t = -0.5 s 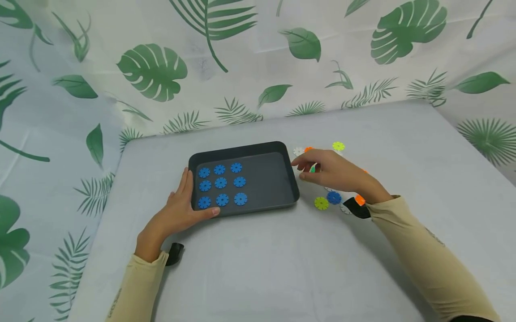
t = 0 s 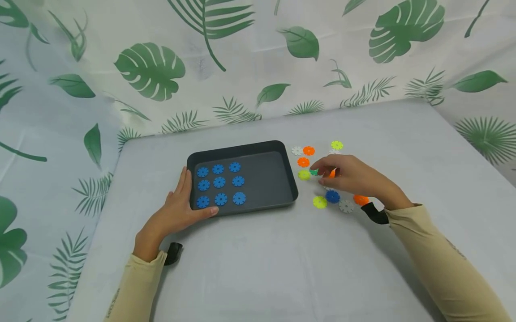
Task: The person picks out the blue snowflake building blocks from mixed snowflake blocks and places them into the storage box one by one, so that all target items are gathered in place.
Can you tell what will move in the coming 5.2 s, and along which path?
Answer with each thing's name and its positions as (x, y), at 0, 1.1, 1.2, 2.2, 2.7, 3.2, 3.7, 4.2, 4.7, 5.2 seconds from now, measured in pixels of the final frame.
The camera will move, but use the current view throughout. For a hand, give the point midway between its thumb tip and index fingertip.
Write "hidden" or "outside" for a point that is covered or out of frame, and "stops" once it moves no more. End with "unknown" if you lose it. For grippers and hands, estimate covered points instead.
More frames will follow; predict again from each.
blue snowflake block: (332, 197) (331, 196) (332, 195) (334, 195) (330, 191) (321, 184) (310, 178) (297, 173) (286, 169) (278, 164)
right hand: (324, 178) (337, 194) (337, 196) (341, 194) (339, 186) (330, 180) (320, 174) (308, 168) (296, 164) (288, 158)

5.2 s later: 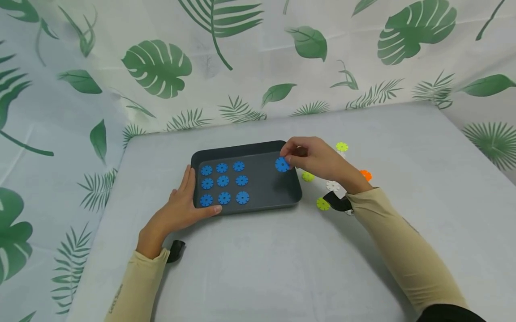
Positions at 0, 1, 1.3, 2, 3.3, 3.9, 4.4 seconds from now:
blue snowflake block: (283, 165) (260, 158) (254, 157) (249, 156) (256, 164) stops
right hand: (293, 159) (271, 153) (263, 151) (260, 151) (269, 157) stops

